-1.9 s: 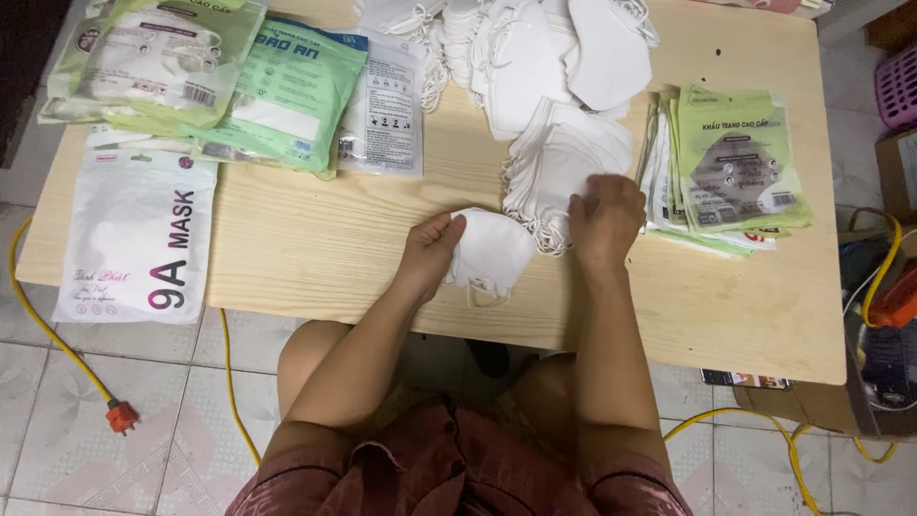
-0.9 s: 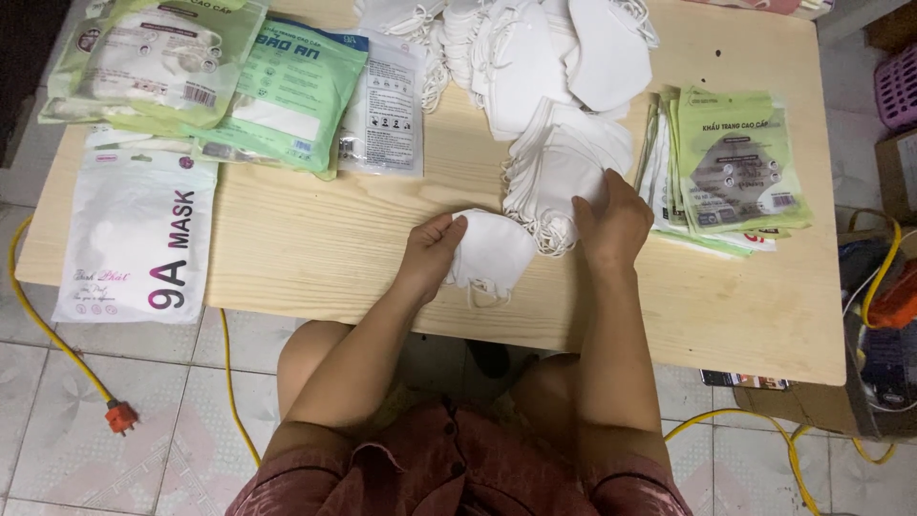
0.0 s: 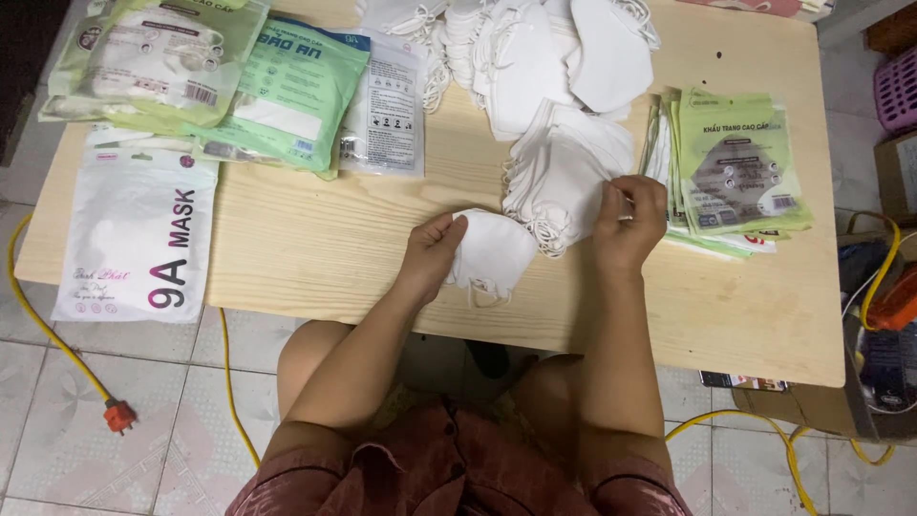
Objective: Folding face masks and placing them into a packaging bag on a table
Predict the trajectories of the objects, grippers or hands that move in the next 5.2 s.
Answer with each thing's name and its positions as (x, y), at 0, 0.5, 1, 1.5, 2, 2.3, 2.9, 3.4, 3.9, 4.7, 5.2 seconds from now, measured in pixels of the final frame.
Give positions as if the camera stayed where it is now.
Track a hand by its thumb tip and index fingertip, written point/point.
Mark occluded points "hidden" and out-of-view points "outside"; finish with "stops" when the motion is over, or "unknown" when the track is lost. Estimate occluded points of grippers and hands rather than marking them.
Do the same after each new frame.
stack of white face masks: (491, 251) (478, 249) (494, 251) (505, 255) (502, 260) (509, 259) (505, 252) (491, 251) stops
white face mask: (570, 189) (546, 225) (497, 246) hidden hidden hidden hidden hidden hidden hidden hidden
white face mask: hidden hidden hidden hidden hidden (584, 191) (509, 250) hidden hidden hidden hidden
white face mask: hidden hidden hidden hidden hidden hidden hidden (558, 183) (568, 196) (493, 249) hidden
left hand: (462, 219)/(473, 219) (463, 218)/(473, 218) (459, 207)/(472, 212) (477, 221)/(484, 220) (470, 234)/(465, 201) (479, 233)/(494, 224) (482, 217)/(488, 214) (461, 220)/(466, 219) (461, 211)/(470, 210) stops
right hand: (609, 182)/(614, 184) (584, 198)/(596, 195) (524, 224)/(529, 215) (580, 193)/(605, 169) (576, 198)/(601, 169) (612, 181)/(614, 177) (529, 205)/(537, 193) (566, 196)/(599, 162) (597, 183)/(612, 174) (573, 197)/(595, 176) (580, 206)/(598, 197)

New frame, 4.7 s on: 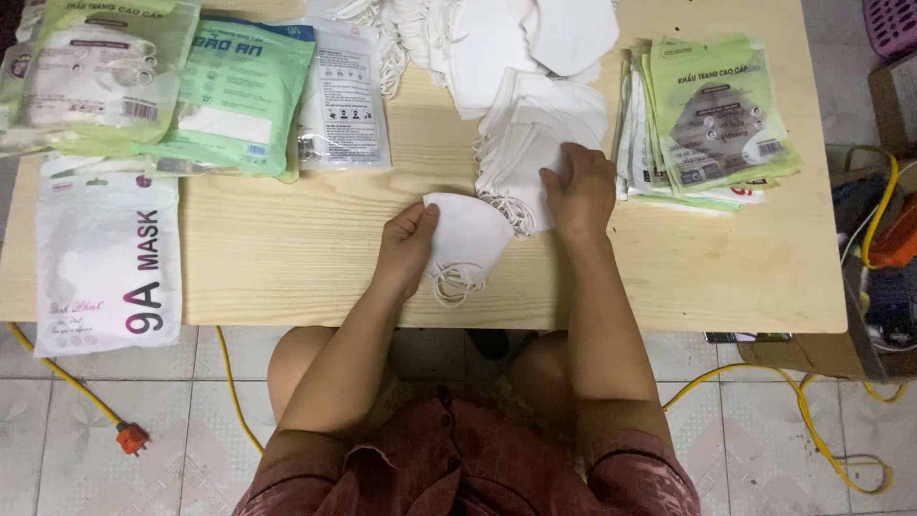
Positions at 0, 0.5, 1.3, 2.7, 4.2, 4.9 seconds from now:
white face mask: (533, 175) (534, 193) (487, 236) hidden hidden hidden
white face mask: hidden hidden hidden (508, 229) (482, 229) hidden
white face mask: hidden hidden hidden hidden (541, 161) (487, 232)
left hand: (433, 205)/(446, 205) (435, 206)/(444, 202) (448, 212)/(461, 206) (447, 203)/(458, 195) (448, 204)/(458, 197) (457, 205)/(463, 201)
right hand: (545, 171)/(566, 147) (550, 181)/(568, 169) (518, 177)/(529, 161) (512, 211)/(515, 199) (582, 143)/(581, 144) (498, 202)/(497, 194)

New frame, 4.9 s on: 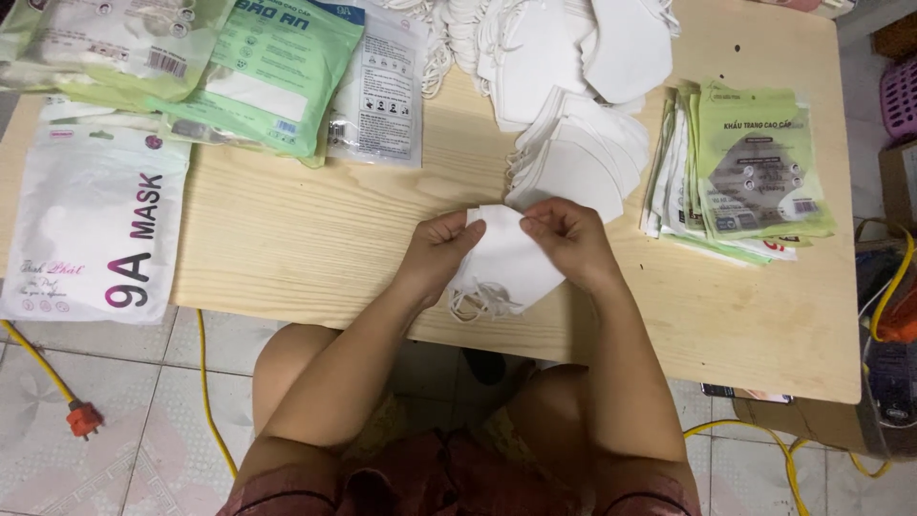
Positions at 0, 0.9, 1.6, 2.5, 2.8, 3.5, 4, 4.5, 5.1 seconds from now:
stack of white face masks: (502, 261) (504, 256) (505, 253) (496, 259) (499, 257) (494, 258) (483, 277) (499, 250) (502, 250)
white face mask: (573, 179) (598, 181) (512, 246) hidden hidden hidden hidden hidden hidden
white face mask: hidden hidden hidden (562, 210) (506, 250) hidden hidden hidden hidden
white face mask: hidden hidden hidden hidden (566, 172) (558, 177) (521, 237) (505, 240) hidden
left hand: (486, 222)/(493, 219) (481, 220)/(489, 215) (484, 221)/(485, 212) (478, 224)/(484, 213) (483, 218)/(486, 216) (467, 219)/(475, 214) (466, 212)/(482, 216) (471, 213)/(485, 211) (475, 212)/(486, 213)
right hand: (529, 225)/(528, 217) (642, 180)/(649, 179) (566, 201)/(564, 193) (575, 204)/(591, 194) (525, 232)/(538, 226) (585, 192)/(598, 187) (540, 221)/(550, 219) (569, 187)/(581, 178) (586, 200)/(613, 178)

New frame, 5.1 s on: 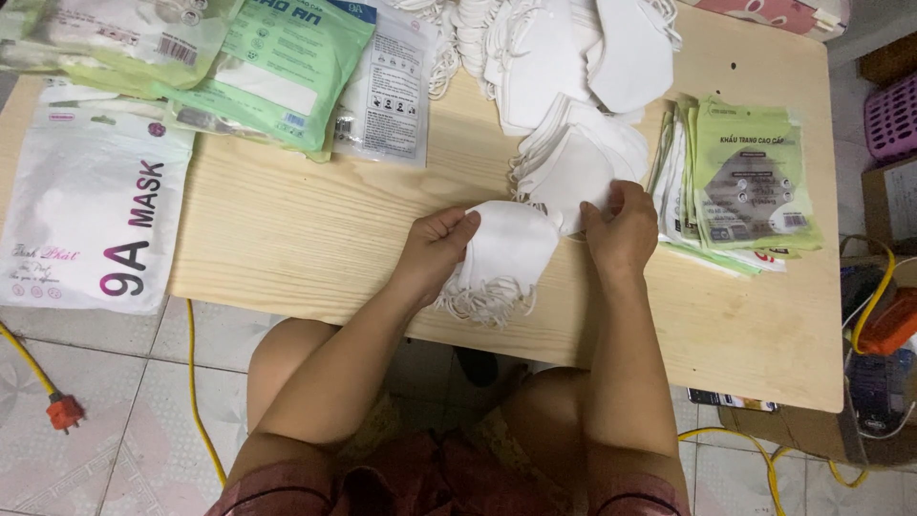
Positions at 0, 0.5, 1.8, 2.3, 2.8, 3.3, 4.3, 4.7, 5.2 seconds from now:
white face mask: (570, 175) (571, 176) (557, 225) (504, 236) hidden hidden hidden hidden hidden
white face mask: hidden hidden hidden hidden (566, 171) (562, 178) (511, 242) hidden hidden
left hand: (480, 215)/(491, 217) (480, 215)/(491, 218) (474, 213)/(486, 220) (464, 202)/(484, 207) (476, 208)/(488, 214) stops
right hand: (587, 208)/(615, 187) (588, 210)/(609, 190) (591, 232)/(595, 205) (532, 228)/(529, 206) (574, 202)/(584, 181) (582, 201)/(602, 188) (544, 211)/(550, 200) (566, 210)/(603, 174) (574, 207)/(601, 176)

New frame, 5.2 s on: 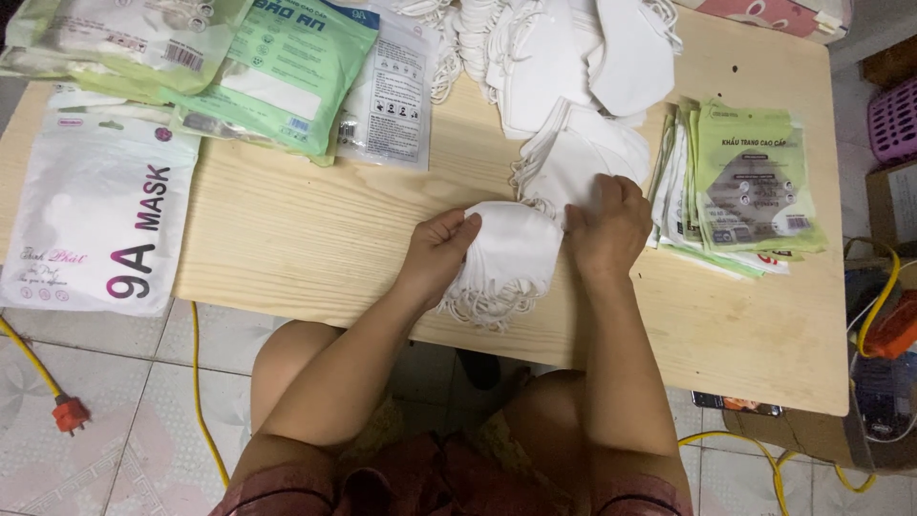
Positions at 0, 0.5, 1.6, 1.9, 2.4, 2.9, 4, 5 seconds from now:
stack of white face masks: (509, 255) (506, 255) (508, 256) (504, 256) (502, 259) (505, 262) (482, 251) (556, 199)
small bunch of white face masks: hidden hidden hidden hidden hidden hidden (449, 193) (486, 239)
white face mask: (570, 172) (609, 174) (513, 247) hidden hidden hidden hidden hidden
white face mask: hidden hidden (565, 172) (566, 176) (610, 178) (510, 253) hidden hidden
left hand: (477, 216)/(488, 219) (480, 216)/(490, 222) (479, 221)/(489, 221) (472, 232)/(473, 205) (475, 231)/(488, 219) (492, 220)/(493, 219) (409, 182)/(429, 186) (452, 201)/(467, 195)
right hand: (575, 210)/(602, 178) (648, 192)/(655, 192) (568, 209)/(606, 175) (576, 206)/(610, 171) (655, 188)/(663, 186) (533, 229)/(537, 225) (484, 265)/(501, 208) (574, 192)/(597, 162)

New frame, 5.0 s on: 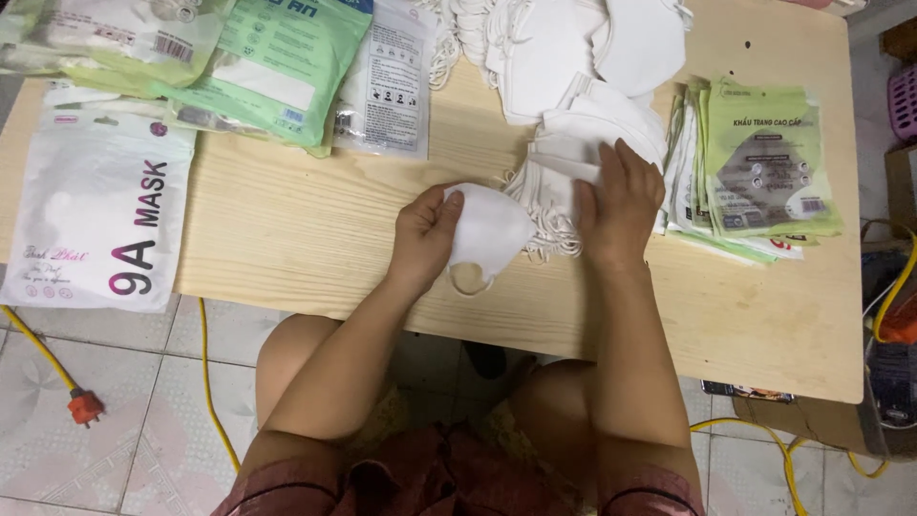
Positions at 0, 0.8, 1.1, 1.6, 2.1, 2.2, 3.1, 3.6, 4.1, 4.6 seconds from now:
small bunch of white face masks: (487, 229) (483, 242) (501, 239) (513, 244) (507, 237) (503, 236) (487, 240) (490, 247) (486, 234) (467, 243)
white face mask: hidden hidden hidden (561, 178) (591, 177) (594, 181) (490, 238) hidden hidden hidden
white face mask: hidden hidden hidden hidden hidden hidden hidden hidden (607, 194) (517, 240)
left hand: (451, 191)/(466, 184) (465, 195)/(483, 197) (467, 201)/(485, 209) (483, 201)/(492, 214) (474, 197)/(476, 225) (469, 197)/(471, 224) (448, 200)/(461, 198) (470, 210)/(475, 211) (447, 202)/(456, 215) (452, 198)/(466, 200)
right hand: (577, 179)/(602, 147) (536, 209)/(540, 212) (538, 202)/(544, 196) (572, 201)/(604, 173) (602, 190)/(616, 184) (601, 191)/(616, 185) (575, 194)/(601, 178) (563, 209)/(609, 158) (654, 195)/(666, 199) (546, 214)/(561, 207)

